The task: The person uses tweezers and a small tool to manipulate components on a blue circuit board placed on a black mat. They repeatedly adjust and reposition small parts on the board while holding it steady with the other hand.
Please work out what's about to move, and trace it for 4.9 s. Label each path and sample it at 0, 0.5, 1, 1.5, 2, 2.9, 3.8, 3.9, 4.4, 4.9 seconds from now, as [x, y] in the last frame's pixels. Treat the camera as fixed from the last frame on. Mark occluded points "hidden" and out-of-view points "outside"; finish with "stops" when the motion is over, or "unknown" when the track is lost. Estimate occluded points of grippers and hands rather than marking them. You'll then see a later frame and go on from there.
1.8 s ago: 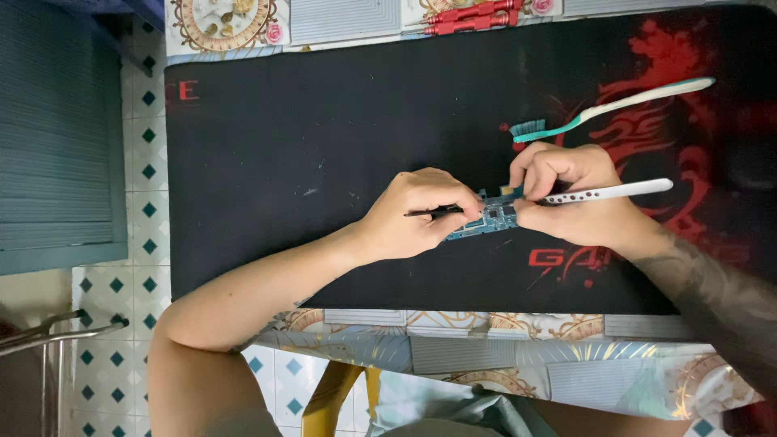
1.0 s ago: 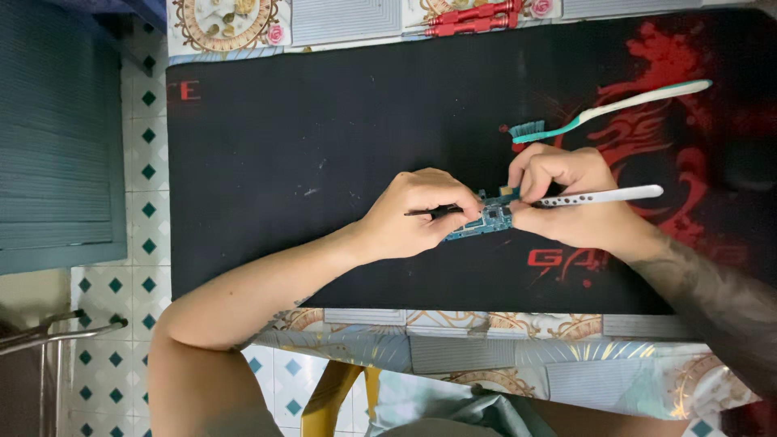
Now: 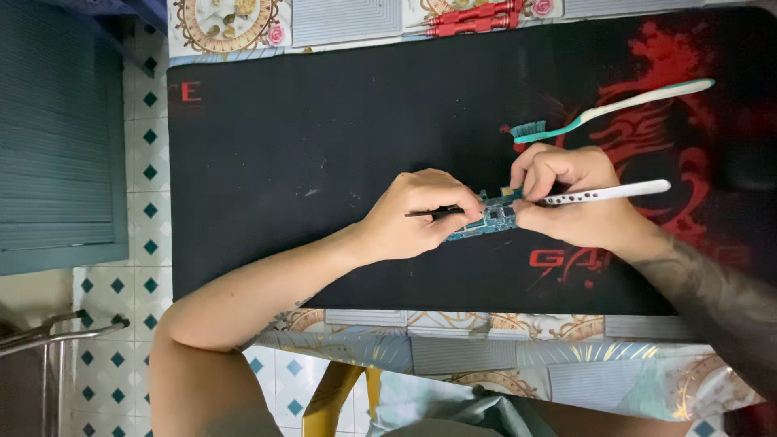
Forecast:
silver perforated tweezers: [585, 195] [584, 199] [587, 197] [600, 188] [592, 193] [587, 203] [589, 201] stops
thin black tool: [441, 212] [441, 212] [441, 212] [440, 212] [424, 206] [434, 213] stops

